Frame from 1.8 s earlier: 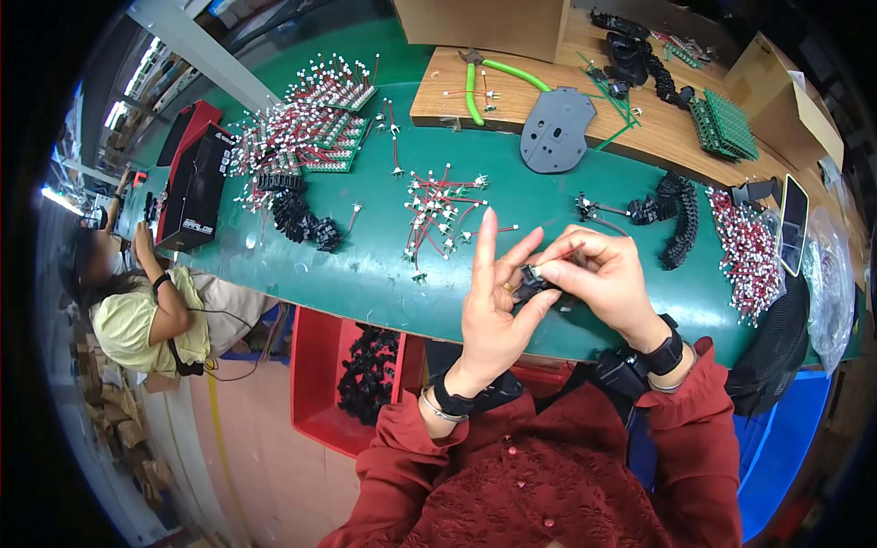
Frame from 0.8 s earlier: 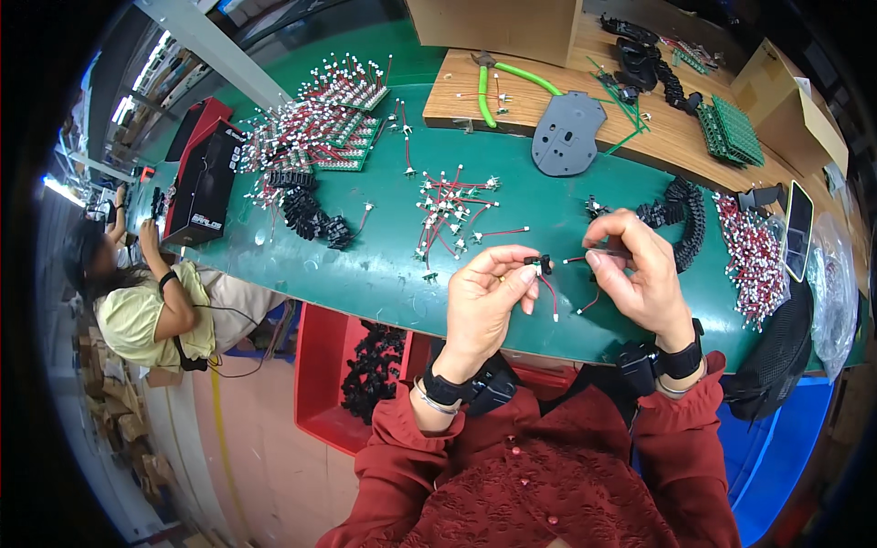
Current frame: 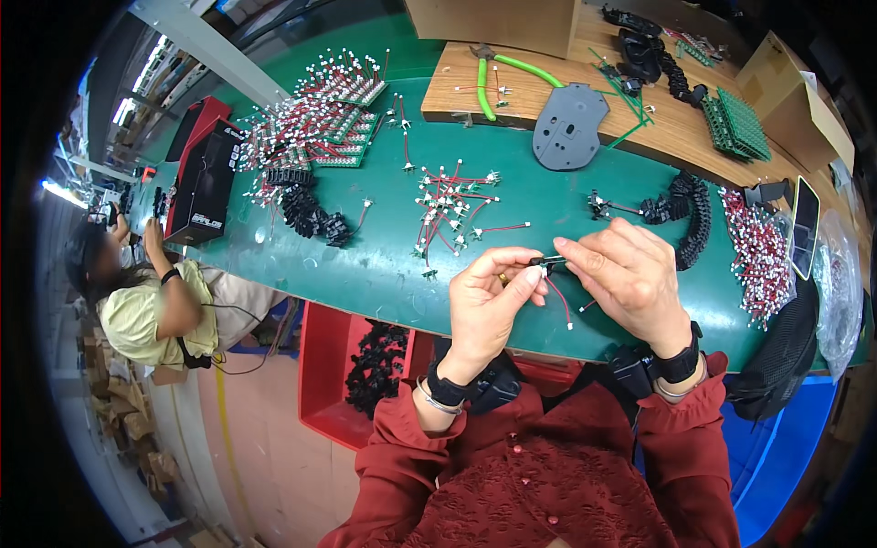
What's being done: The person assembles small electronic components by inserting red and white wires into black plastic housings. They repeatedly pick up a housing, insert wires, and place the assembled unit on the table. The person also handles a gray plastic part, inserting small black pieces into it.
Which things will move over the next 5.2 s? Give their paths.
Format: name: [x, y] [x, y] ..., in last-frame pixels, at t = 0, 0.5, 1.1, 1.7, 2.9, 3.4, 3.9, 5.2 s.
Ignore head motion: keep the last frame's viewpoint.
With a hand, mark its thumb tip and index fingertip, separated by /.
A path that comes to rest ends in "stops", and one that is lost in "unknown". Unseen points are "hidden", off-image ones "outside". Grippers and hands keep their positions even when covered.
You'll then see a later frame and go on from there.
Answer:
metal tweezers: [556, 259] [556, 261] [554, 266] [558, 268] [578, 264] [593, 267] [586, 271] [583, 254]
small black plastic housing: [540, 264] [540, 266] [538, 268] [541, 271] [531, 278] [553, 274] [554, 276] [569, 264]
red wire with small switch board and white plug: [562, 297] [563, 300] [563, 302] [567, 302] [553, 310] [567, 314] [565, 312] [564, 297]
left hand: [536, 273]/[535, 255] [534, 276]/[532, 256] [533, 277]/[531, 260] [537, 281]/[534, 261] [528, 285]/[524, 269] [545, 289]/[543, 262] [545, 289]/[545, 265] [537, 281]/[533, 246]
right hand: [582, 267]/[567, 245] [585, 270]/[568, 246] [583, 276]/[565, 249] [585, 283]/[567, 253] [584, 274]/[581, 257] [574, 277]/[565, 261] [571, 284]/[572, 267] [582, 268]/[585, 257]

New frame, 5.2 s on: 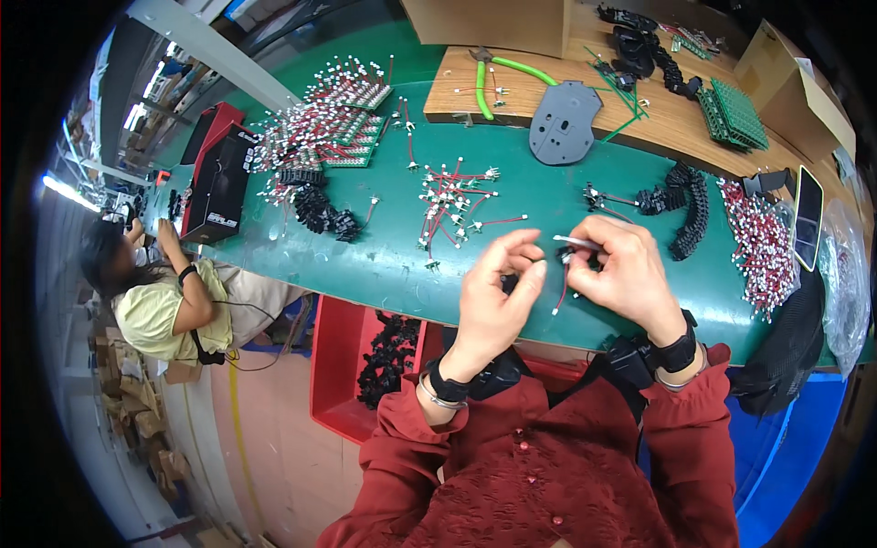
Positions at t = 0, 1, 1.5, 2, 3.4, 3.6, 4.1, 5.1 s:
metal tweezers: [581, 244] [527, 212] [561, 244] hidden [588, 271] [590, 270] [594, 269] hidden
small black plastic housing: [567, 253] hidden hidden [618, 236] stops
small black plastic housing: [510, 284] [470, 272] hidden hidden [532, 266] [533, 260] [540, 262] [551, 265]
red wire with small switch board and white plug: [502, 221] [502, 221] [533, 253] [552, 249] [574, 257] [575, 257] [576, 253] [598, 261]
left hand: [537, 271]/[533, 237] [453, 256]/[460, 229] [502, 262]/[511, 252] [518, 280]/[515, 264] [533, 274]/[533, 241] [529, 275]/[532, 241] [531, 272]/[541, 251] [547, 284]/[541, 243]
right hand: [581, 258]/[583, 247] [536, 221]/[544, 216] [564, 255]/[567, 242] [539, 276]/[544, 261] [562, 278]/[561, 266] [561, 272]/[559, 262] [566, 269]/[562, 257] [572, 270]/[578, 263]

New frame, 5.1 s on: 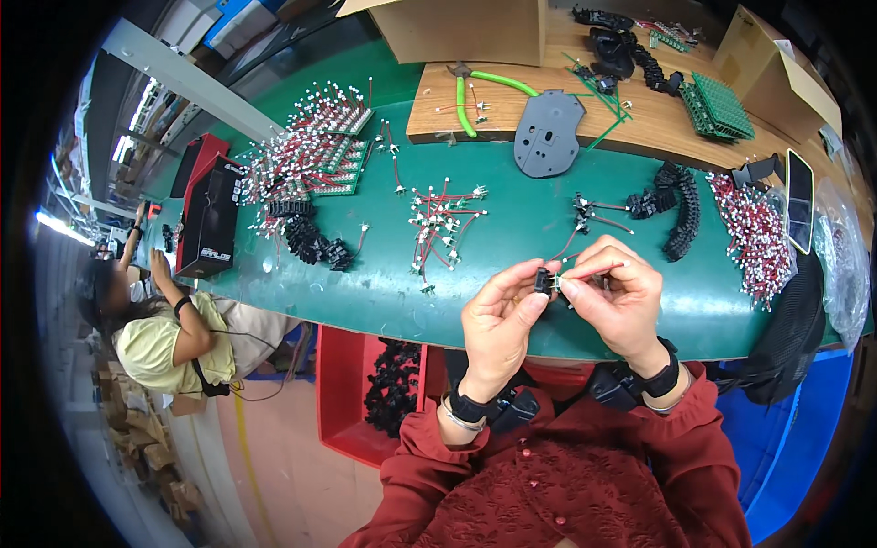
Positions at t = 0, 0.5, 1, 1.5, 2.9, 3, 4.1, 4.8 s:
metal tweezers: hidden hidden hidden hidden [541, 289] [540, 288] [533, 289] [616, 295]
small black plastic housing: [544, 281] [544, 291] [540, 304] [547, 317] [526, 297] [524, 297] [520, 293] [492, 276]
red wire with small switch board and white plug: [591, 274] [586, 282] [583, 295] [590, 309] [549, 325] [546, 325] [546, 313] [503, 293]
left hand: [542, 299]/[533, 259] [541, 311]/[530, 272] [547, 323]/[537, 286] [554, 332]/[544, 297] [517, 301]/[522, 284] [516, 301]/[521, 283] [521, 293]/[516, 287] [482, 285]/[484, 268]
right hand: [566, 285]/[571, 277] [563, 297]/[567, 286] [565, 311]/[563, 296] [565, 319]/[565, 310] [563, 294]/[549, 271] [564, 295]/[549, 271] [555, 296]/[547, 279] [610, 303]/[611, 283]

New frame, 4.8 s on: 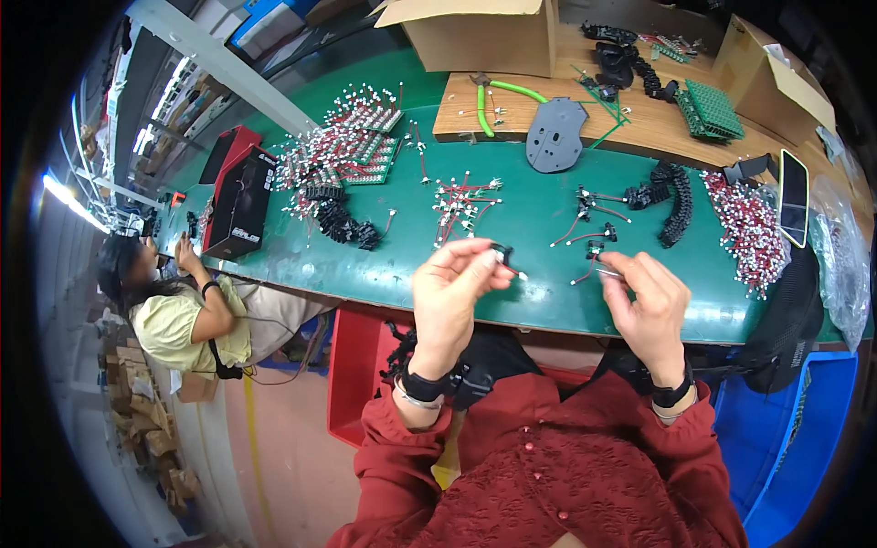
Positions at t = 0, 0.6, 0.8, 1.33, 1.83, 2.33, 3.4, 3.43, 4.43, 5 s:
metal tweezers: [611, 273] [604, 296] [590, 306] [665, 265] hidden hidden [620, 251] [622, 254] [482, 150] [481, 150]
small black plastic housing: [502, 253] [573, 312] [572, 314] [531, 278] hidden hidden hidden hidden hidden hidden
red wire with small switch board and white plug: [511, 269] [591, 336] [591, 350] [549, 297] hidden hidden hidden hidden hidden hidden
bunch of black housings with red wires: [589, 215] [589, 215] [589, 215] [589, 215] [603, 231] [604, 229] [229, 212] [227, 212] [236, 203] [236, 203]
left hand: [492, 260]/[495, 247] [571, 317]/[576, 295] [572, 324]/[577, 306] [523, 282]/[534, 263] [583, 273]/[578, 180] [591, 245]/[590, 221] [229, 207]/[226, 212] [223, 203]/[219, 208] [337, 301]/[320, 249] [425, 336]/[425, 294]
right hand: [606, 281]/[607, 261] [590, 310]/[589, 292] [587, 320]/[587, 296] [645, 282]/[645, 264] [610, 260]/[611, 188] [604, 251]/[594, 227] [611, 274]/[608, 269] [611, 275]/[606, 269] [487, 159]/[478, 146] [465, 161]/[466, 155]

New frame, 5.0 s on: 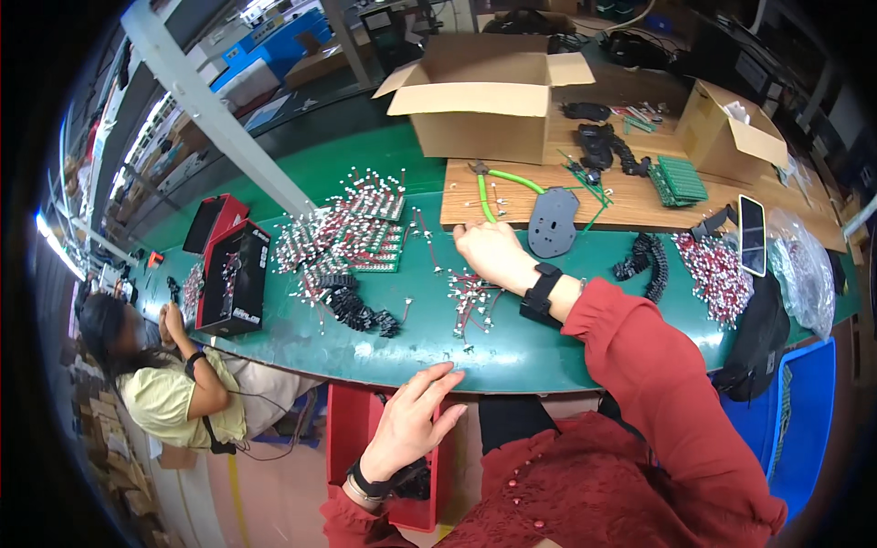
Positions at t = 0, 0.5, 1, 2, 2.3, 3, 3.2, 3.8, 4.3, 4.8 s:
curved stacks of black housings: [647, 260] [647, 260] [645, 264] [625, 253] [560, 277] [220, 368] [207, 354] [208, 289] hidden hidden
left hand: [459, 410]/[460, 374] [518, 392]/[520, 360] [627, 301]/[625, 243] [617, 243]/[622, 222] [546, 290]/[539, 246] [209, 382]/[202, 371] [196, 366]/[194, 356] [172, 300]/[191, 288] [177, 334]/[181, 323] [359, 338]/[350, 319]
right hand: [472, 246]/[472, 240] [569, 293]/[563, 273] [655, 298]/[664, 237] [649, 269]/[656, 226] [599, 312]/[615, 253] [493, 389]/[467, 366] [479, 384]/[454, 358] [497, 402]/[477, 376] [482, 400]/[452, 374] [391, 332]/[380, 300]

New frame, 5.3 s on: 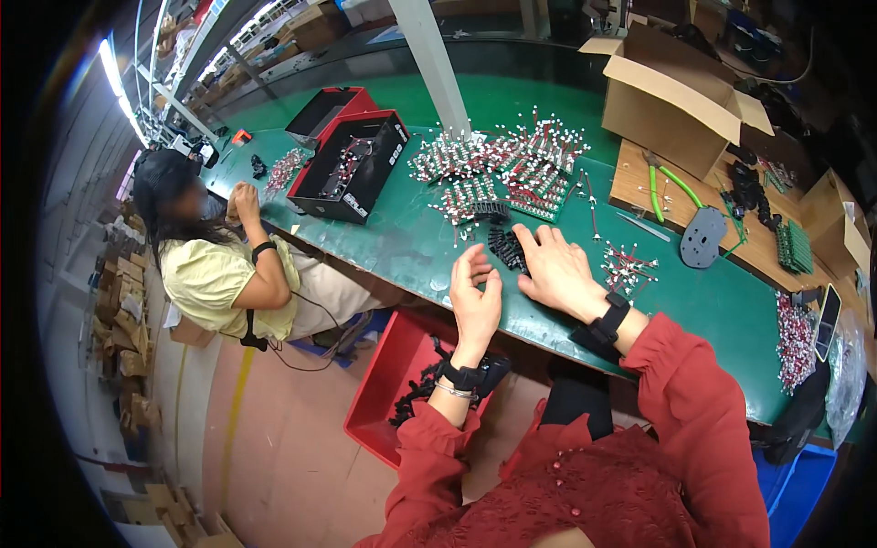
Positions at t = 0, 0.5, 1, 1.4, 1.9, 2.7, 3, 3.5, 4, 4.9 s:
curved stacks of black housings: [508, 248] [514, 245] [539, 254] [576, 259] [679, 309] [686, 314] stops
gray oval plastic plate: [703, 238] [703, 238] [703, 238] [703, 238] [703, 238] [692, 237] [689, 232] [721, 245] [749, 315] [749, 315]
left hand: [491, 274]/[482, 247] [495, 275]/[476, 247] [492, 253]/[486, 238] [518, 278]/[510, 256] [612, 341]/[604, 308] [678, 366]/[696, 353] [673, 367]/[691, 351] [676, 362]/[688, 342] [659, 349]/[672, 336] [727, 363]/[729, 338]
right hand: [525, 280]/[523, 228] [525, 262]/[526, 234] [529, 245]/[529, 237] [566, 252]/[559, 238] [672, 330]/[685, 285] [706, 243]/[715, 248] [693, 234]/[705, 236] [720, 237]/[726, 250] [706, 328]/[707, 302] [736, 374]/[748, 348]

